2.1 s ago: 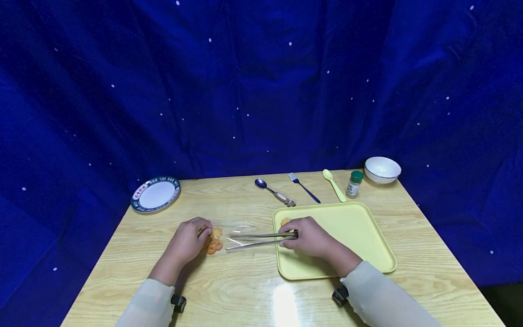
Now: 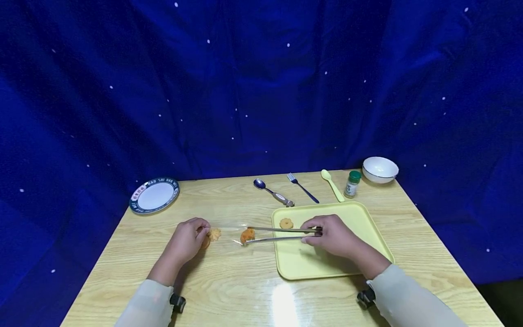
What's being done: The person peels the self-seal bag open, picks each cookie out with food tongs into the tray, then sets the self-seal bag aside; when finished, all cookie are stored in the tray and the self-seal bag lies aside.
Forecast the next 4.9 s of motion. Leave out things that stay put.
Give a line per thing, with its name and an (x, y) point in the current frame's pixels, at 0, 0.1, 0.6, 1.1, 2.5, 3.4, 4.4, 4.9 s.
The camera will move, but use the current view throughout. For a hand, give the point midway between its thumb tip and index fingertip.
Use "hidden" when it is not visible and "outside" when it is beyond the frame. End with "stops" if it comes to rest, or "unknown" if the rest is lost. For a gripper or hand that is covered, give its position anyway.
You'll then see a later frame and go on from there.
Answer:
metal food tongs: (284, 233) (292, 232) (338, 225) (347, 228) (293, 234) (252, 233) (245, 230) (256, 233)
brown pretzel-shaped cookie: (248, 236) (255, 233) (298, 218) (306, 221) stops
right hand: (303, 232) (311, 231) (353, 228) (362, 231) (311, 234) (271, 230) (264, 227) (276, 229)

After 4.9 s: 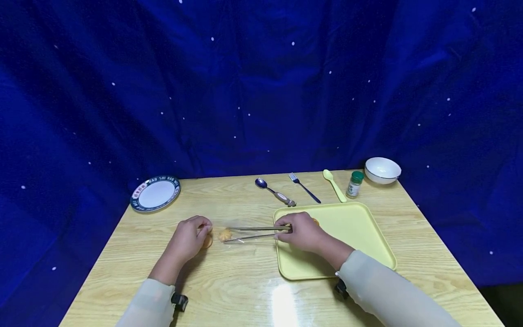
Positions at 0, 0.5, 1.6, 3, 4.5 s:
metal food tongs: (257, 233) (268, 232) (269, 235) (372, 228) (320, 234)
flower-shaped ridged cookie: (226, 234) (229, 236) (235, 238) (328, 218) (334, 222)
right hand: (278, 229) (286, 231) (288, 232) (387, 231) (338, 235)

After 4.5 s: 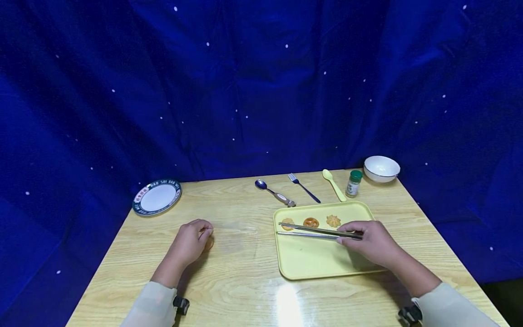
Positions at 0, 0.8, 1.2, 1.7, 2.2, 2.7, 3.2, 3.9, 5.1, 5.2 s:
metal food tongs: (320, 233) (259, 239) (244, 239) (239, 239) (244, 238) (254, 237) (273, 231) (330, 242) (317, 232) (306, 230)
plain round cookie: (210, 243) (210, 243) (210, 243) (210, 243) (213, 243) (218, 242) (237, 234) (287, 241) (290, 246) (290, 246)
right hand: (337, 234) (279, 236) (264, 235) (259, 235) (263, 234) (272, 233) (292, 229) (347, 240) (335, 231) (325, 229)

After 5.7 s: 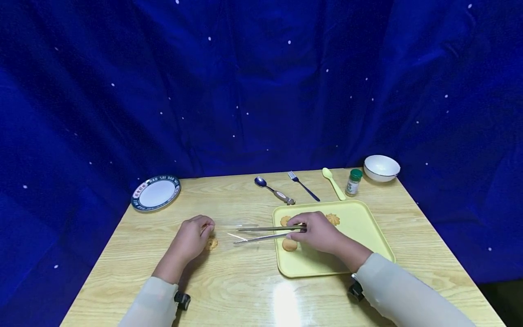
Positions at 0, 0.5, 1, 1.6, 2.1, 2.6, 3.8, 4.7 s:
metal food tongs: (270, 233) (246, 236) (239, 239) (244, 238) (269, 231) (294, 231) (356, 244) (290, 234)
scalloped patterned cookie: (212, 243) (212, 243) (212, 243) (213, 244) (233, 234) (255, 231) (312, 240) (313, 241)
right hand: (289, 230) (265, 232) (259, 233) (265, 233) (288, 228) (313, 228) (373, 242) (308, 231)

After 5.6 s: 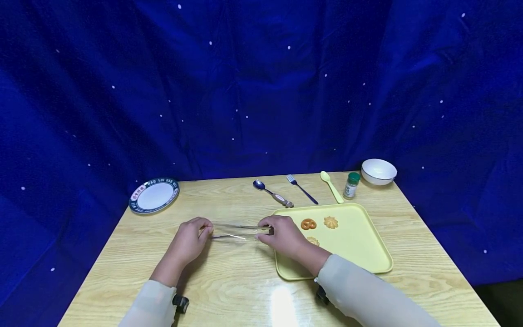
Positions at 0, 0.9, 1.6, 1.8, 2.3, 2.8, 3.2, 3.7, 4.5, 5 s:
metal food tongs: (241, 231) (242, 230) (277, 236) (299, 233) (353, 241) (382, 247) (385, 248) (386, 249) (401, 230) (408, 227)
clear self-seal bag: (230, 236) (229, 236) (229, 237) (229, 237) (229, 236) (229, 236) (229, 236) (230, 235) (228, 229) (231, 225)
plain round cookie: (210, 232) (213, 231) (241, 235) (258, 230) (306, 234) (331, 237) stops
right hand: (261, 228) (262, 228) (297, 233) (317, 234) (371, 242) (398, 248) (401, 250) (402, 251) (415, 238) (421, 233)

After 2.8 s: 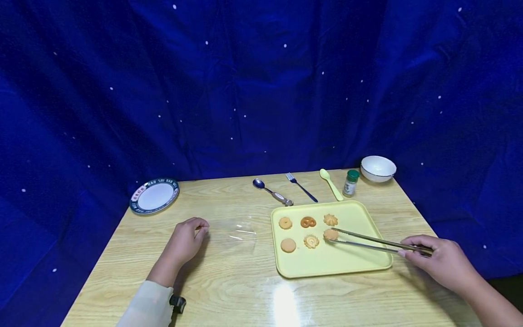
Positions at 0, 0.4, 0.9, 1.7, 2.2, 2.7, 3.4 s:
metal food tongs: (382, 244) (385, 245) (386, 246) (401, 227) (408, 224) (405, 225) (400, 223)
clear self-seal bag: (229, 235) (229, 235) (230, 234) (228, 228) (231, 224) (233, 226) (233, 231)
right hand: (397, 245) (400, 247) (402, 248) (415, 235) (421, 230) (416, 237) (411, 240)

